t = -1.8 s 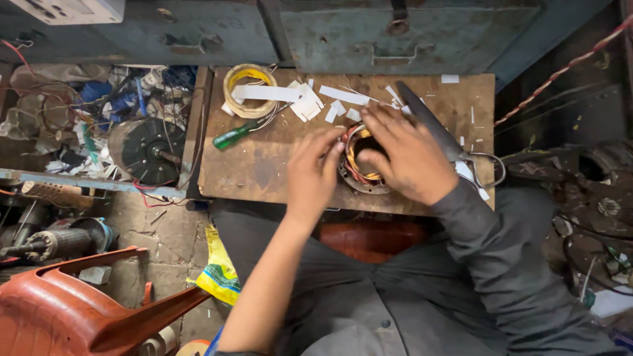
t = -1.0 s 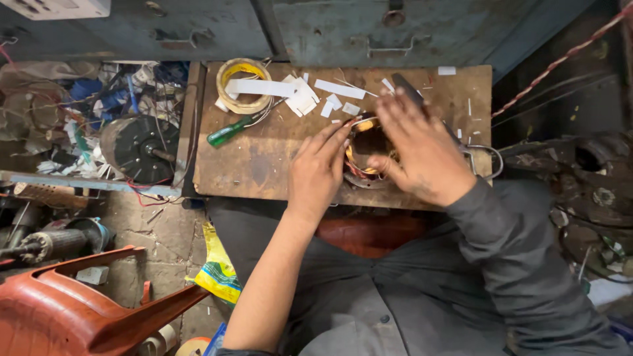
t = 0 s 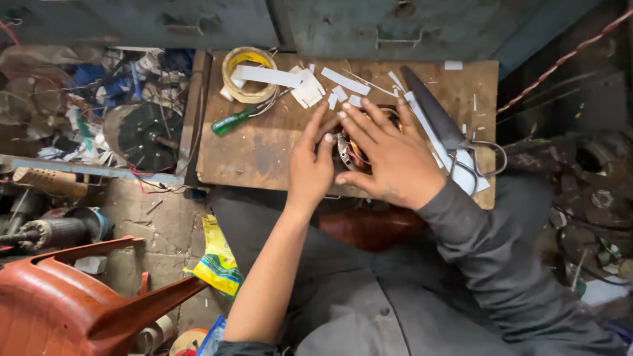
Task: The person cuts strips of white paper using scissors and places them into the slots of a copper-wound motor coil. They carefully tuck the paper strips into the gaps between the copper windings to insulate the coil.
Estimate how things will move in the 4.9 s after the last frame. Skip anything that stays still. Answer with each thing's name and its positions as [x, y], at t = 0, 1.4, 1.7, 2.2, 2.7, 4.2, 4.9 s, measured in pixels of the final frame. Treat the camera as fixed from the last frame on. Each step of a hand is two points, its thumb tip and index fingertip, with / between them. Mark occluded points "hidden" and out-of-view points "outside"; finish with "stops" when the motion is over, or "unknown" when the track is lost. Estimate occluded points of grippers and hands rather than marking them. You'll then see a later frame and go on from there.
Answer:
copper-wound motor stator: [371, 140] [385, 141] [378, 148] [373, 143] [376, 147] [378, 145] [380, 142]
left hand: [329, 138]/[324, 102] [371, 194]/[369, 125] [376, 195]/[367, 138] [369, 169]/[348, 107] [369, 123]/[364, 114] [366, 122]/[371, 107] [337, 178]/[376, 145]
right hand: [337, 182]/[344, 110] [382, 121]/[387, 105] [373, 119]/[379, 117] [373, 113]/[380, 107] [385, 138]/[392, 94] [375, 170]/[415, 113] [423, 157]/[399, 147]

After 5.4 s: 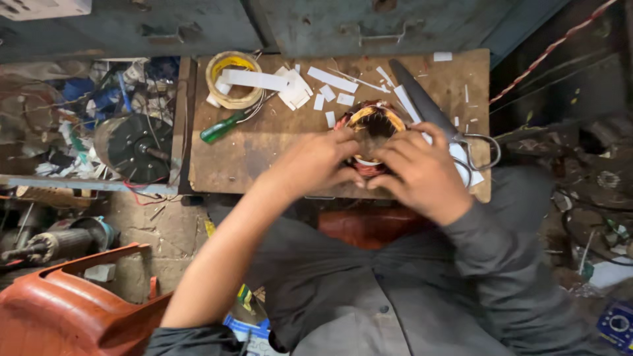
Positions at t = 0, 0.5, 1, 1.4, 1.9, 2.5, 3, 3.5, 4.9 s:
left hand: [360, 182]/[356, 152] [376, 178]/[369, 155] [370, 181]/[368, 149] [370, 175]/[366, 152] [369, 176]/[356, 143] [319, 159]/[304, 131] [354, 177]/[346, 146] [369, 167]/[368, 148] [315, 163]/[309, 127]
right hand: [368, 182]/[374, 151] [384, 172]/[384, 157] [385, 172]/[382, 150] [381, 168]/[384, 152] [374, 202]/[404, 140] [349, 186]/[366, 147] [401, 167]/[381, 146] [379, 166]/[378, 150] [381, 168]/[372, 140]

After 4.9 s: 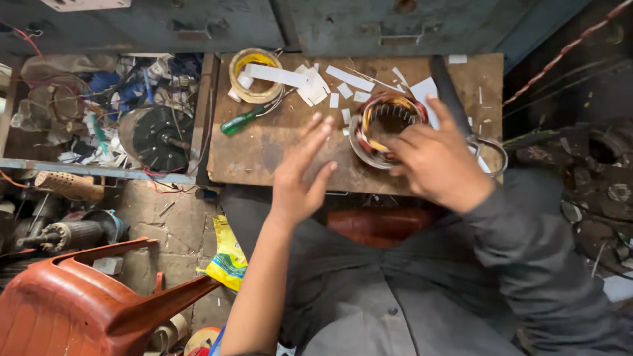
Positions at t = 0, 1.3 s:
copper-wound motor stator: [388, 130] [388, 145]
left hand: [332, 162]/[328, 126] [310, 173]/[297, 149]
right hand: [396, 170]/[388, 142] [359, 180]/[361, 113]

